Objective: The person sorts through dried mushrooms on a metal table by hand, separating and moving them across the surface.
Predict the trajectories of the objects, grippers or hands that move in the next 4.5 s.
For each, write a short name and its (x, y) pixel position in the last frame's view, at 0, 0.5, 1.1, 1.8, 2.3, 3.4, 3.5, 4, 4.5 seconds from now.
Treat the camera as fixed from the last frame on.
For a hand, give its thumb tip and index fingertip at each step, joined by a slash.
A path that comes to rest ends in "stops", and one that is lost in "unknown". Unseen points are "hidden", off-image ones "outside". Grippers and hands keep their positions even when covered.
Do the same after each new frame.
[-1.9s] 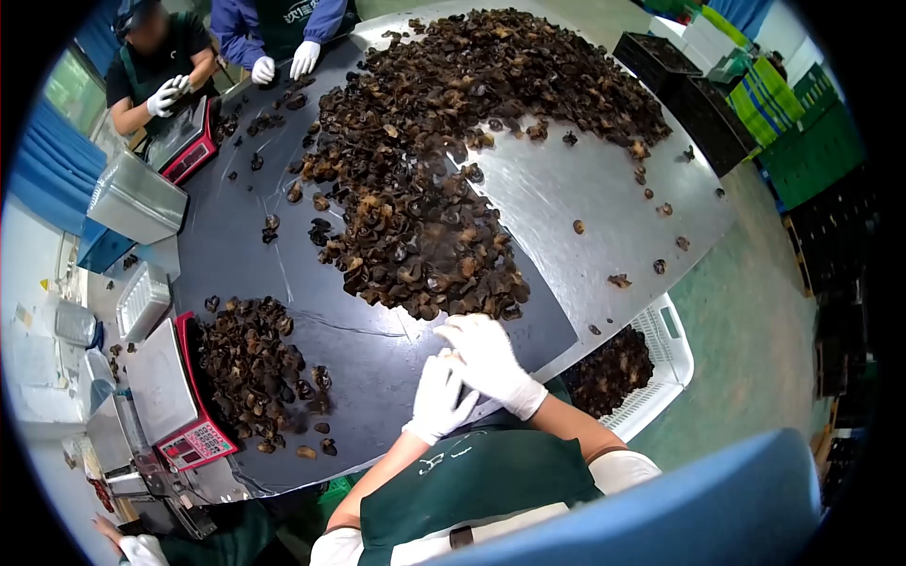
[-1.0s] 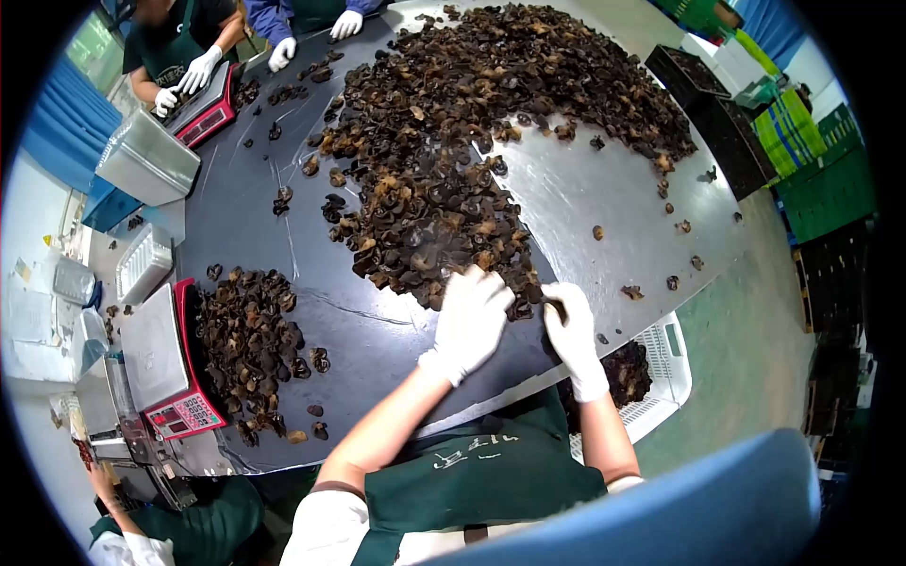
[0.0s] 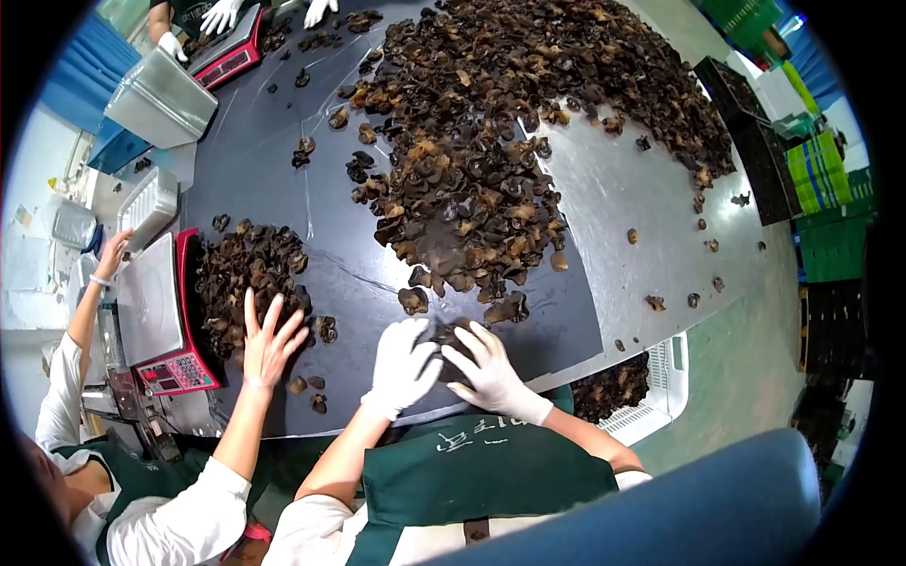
bunch of dried mushrooms: (450, 342) (422, 346) (365, 360) (361, 362) (366, 375) (294, 324) (256, 305) hidden hidden
bunch of dried mushrooms: hidden hidden hidden hidden hidden hidden hidden (435, 264) (474, 331)
left hand: (437, 363)/(435, 344) (418, 413)/(400, 382) (366, 388)/(333, 359) (420, 367)/(428, 348) (441, 400)/(451, 385) (334, 302)/(335, 287) (291, 296)/(288, 282) (394, 268)/(386, 242) (456, 361)/(460, 337)
right hand: (453, 385)/(442, 349) (481, 377)/(484, 336) (424, 334)/(401, 303) (456, 331)/(445, 322) (360, 337)/(348, 325) (632, 401)/(632, 393) (634, 399)/(637, 389) (485, 306)/(484, 293) (587, 342)/(592, 325)

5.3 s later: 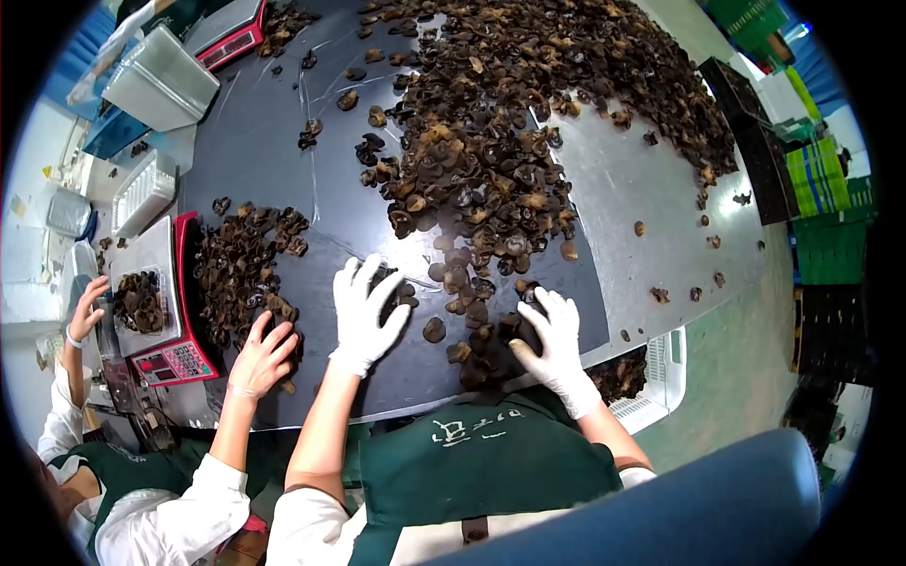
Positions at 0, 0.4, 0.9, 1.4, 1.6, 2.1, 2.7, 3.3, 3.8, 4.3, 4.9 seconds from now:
bunch of dried mushrooms: (467, 325) (449, 324) (423, 326) (447, 323) (471, 322) (445, 316) (367, 318) (329, 335) (329, 335) (320, 334) (265, 286)
left hand: (403, 308)/(398, 275) (427, 344)/(427, 328) (357, 310)/(352, 294) (387, 304)/(378, 276) (457, 345)/(463, 307) (382, 368)/(353, 320) (301, 379)/(270, 353) (305, 359)/(260, 341) (447, 389)/(457, 375) (419, 319)/(419, 292) (356, 257)/(353, 229)
right hand: (516, 345)/(523, 306) (458, 304)/(453, 290) (436, 269)/(425, 259) (574, 364)/(575, 353) (486, 386)/(477, 334) (495, 378)/(511, 307) (431, 309)/(418, 286) (392, 306)/(373, 283) (375, 313)/(366, 301) (389, 275)/(391, 263) (591, 381)/(595, 377)

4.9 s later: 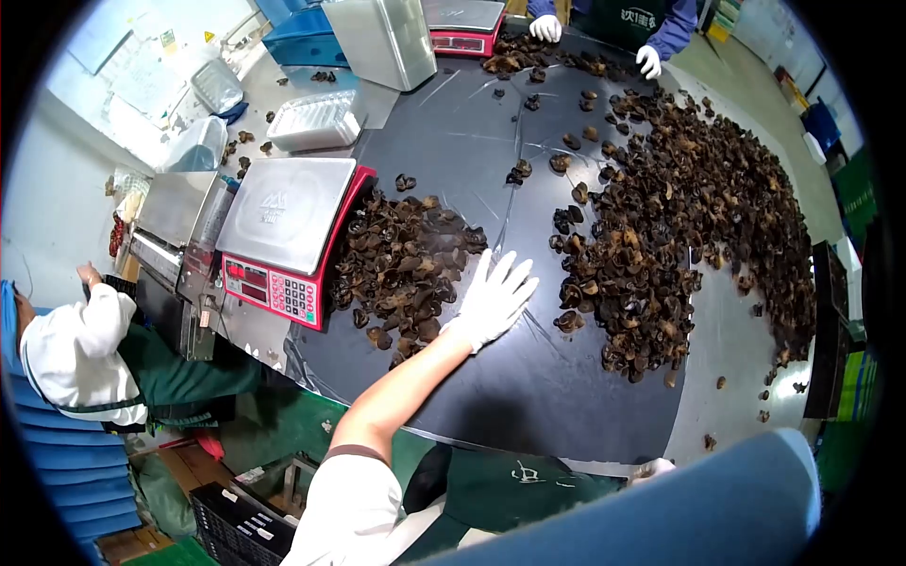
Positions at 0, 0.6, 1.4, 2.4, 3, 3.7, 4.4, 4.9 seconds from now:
bunch of dried mushrooms: hidden hidden hidden (611, 358) (554, 419) (541, 416) (426, 326) hidden
handful of dried mushrooms: hidden hidden hidden hidden (634, 418) (639, 399) stops
left hand: (523, 305)/(533, 280) (415, 251)/(404, 240) (622, 471)/(633, 453) (576, 351)/(589, 317) (506, 375)/(506, 335) (530, 425)/(547, 404) (418, 311)/(407, 278) (535, 356)/(539, 349)
right hand: (635, 488)/(637, 487) (613, 473)/(617, 471) (658, 451)/(657, 448) (625, 378)/(654, 351) (622, 428)/(648, 407) (553, 443)/(558, 405) (564, 341)/(563, 327) (631, 403)/(631, 382)

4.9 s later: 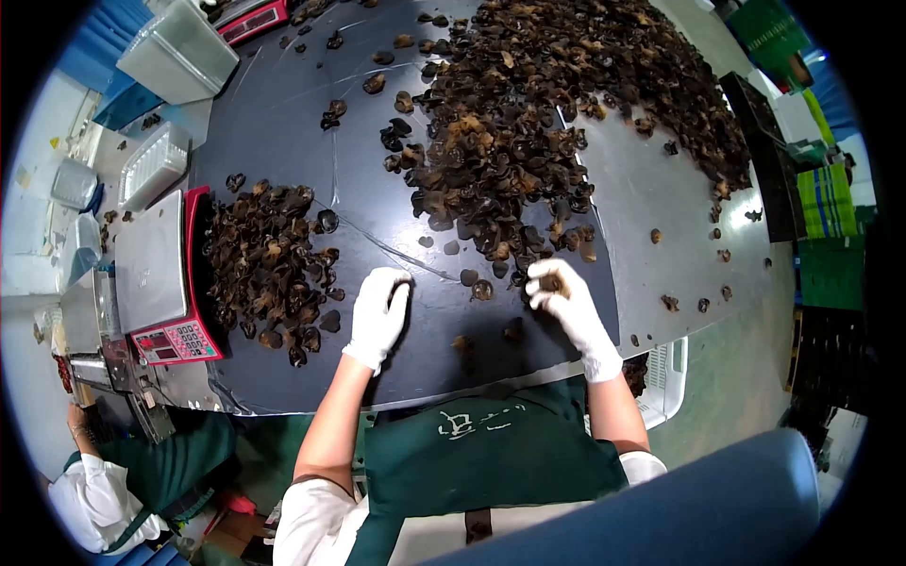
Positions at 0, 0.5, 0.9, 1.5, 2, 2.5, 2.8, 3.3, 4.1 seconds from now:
brown dried mushroom: hidden (475, 284) (389, 281) (360, 276) stops
handful of dried mushrooms: (549, 286) (556, 295) (556, 295) (557, 289) (585, 328) (594, 340) hidden hidden hidden
left hand: (409, 291)/(409, 282) (461, 352)/(471, 343) (335, 313)/(335, 297) (445, 278)/(427, 236) (501, 374)/(506, 328) (585, 360)/(585, 308) (599, 354)/(607, 308) (596, 263)/(600, 230) (578, 329)/(595, 316)
right hand: (542, 299)/(529, 277) (483, 299)/(482, 278) (400, 295)/(392, 264) (539, 299)/(550, 273) (577, 255)/(593, 234) (578, 309)/(587, 312) (647, 375)/(649, 374) (630, 371)/(632, 371) (669, 340)/(671, 342)

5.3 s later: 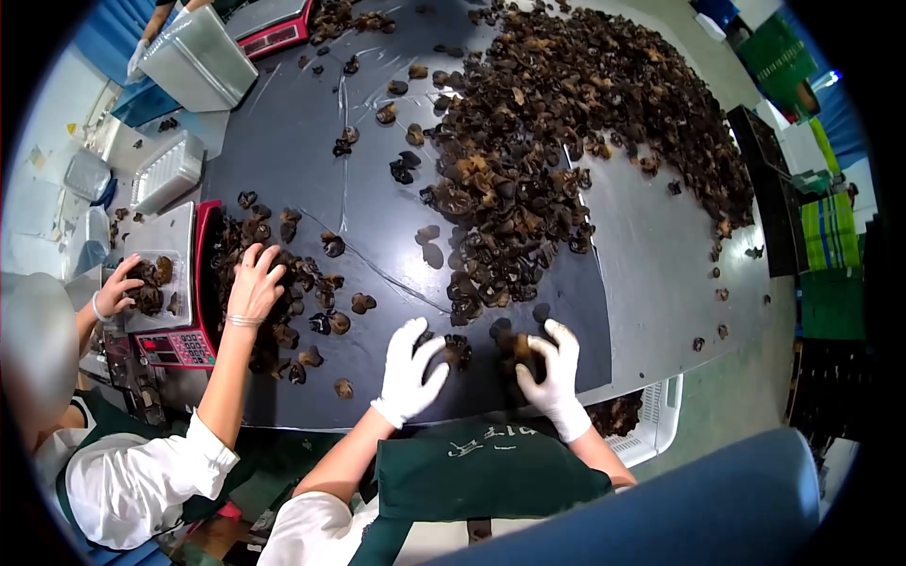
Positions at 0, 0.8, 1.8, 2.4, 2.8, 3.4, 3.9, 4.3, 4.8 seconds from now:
bunch of dried mushrooms: (488, 348) (464, 331) (437, 332) (383, 337) (323, 323) (336, 305) (313, 306) (309, 307) (306, 317)
left hand: (444, 368)/(441, 339) (445, 323)/(455, 303) (412, 305)/(408, 297) (314, 302)/(312, 285) (376, 384)/(376, 372) (388, 361)/(392, 344) (447, 410)/(453, 397) (365, 387)/(361, 376) (315, 299)/(303, 275)
right hand: (522, 367)/(531, 340) (482, 334)/(480, 295) (443, 405)/(437, 358) (470, 332)/(466, 314) (417, 295)/(404, 270) (487, 297)/(479, 278) (451, 353)/(436, 340) (383, 322)/(356, 288) (456, 381)/(453, 360)

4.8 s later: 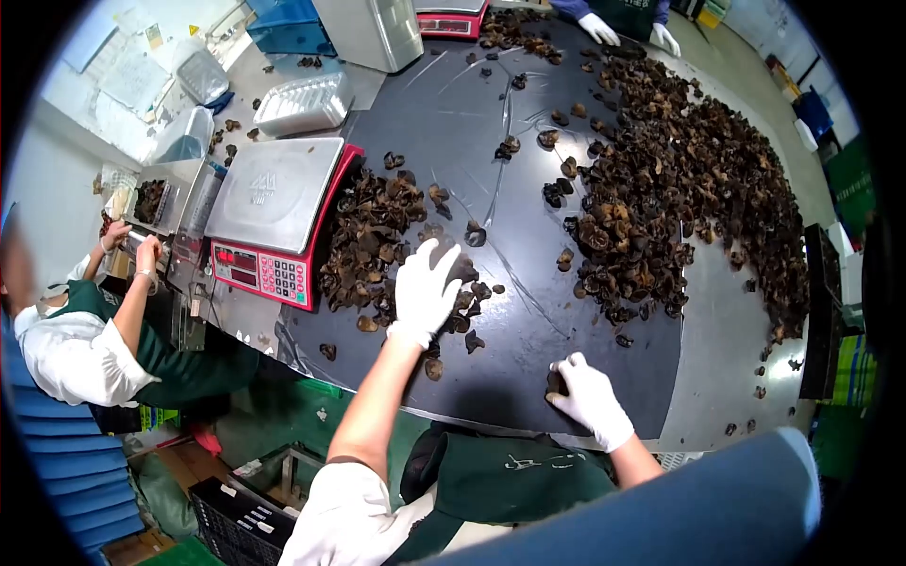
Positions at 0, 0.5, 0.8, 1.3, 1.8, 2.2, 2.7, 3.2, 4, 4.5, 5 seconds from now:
bunch of dried mushrooms: (439, 290) (440, 293) (441, 296) (435, 292) (389, 239) hidden hidden hidden hidden hidden hidden
bunch of dried mushrooms: hidden hidden hidden hidden hidden hidden hidden (652, 289) (612, 319) (583, 347) (572, 377)
left hand: (456, 276)/(456, 250) (430, 337)/(436, 326) (495, 393)/(505, 379) (511, 297)/(513, 275) (440, 230)/(446, 211) (540, 323)/(544, 280) (628, 418)/(646, 392) (640, 319)/(637, 318) (576, 321)/(590, 307) (552, 383)/(569, 365) (556, 390)/(571, 362)
right hand: (552, 393)/(556, 373) (493, 357)/(496, 315) (491, 375)/(490, 335) (604, 444)/(599, 430) (606, 410)/(608, 405) (561, 333)/(565, 315) (680, 427)/(683, 423) (678, 300)/(686, 289) (623, 344)/(639, 325) (572, 388)/(578, 360) (565, 402)/(574, 366)

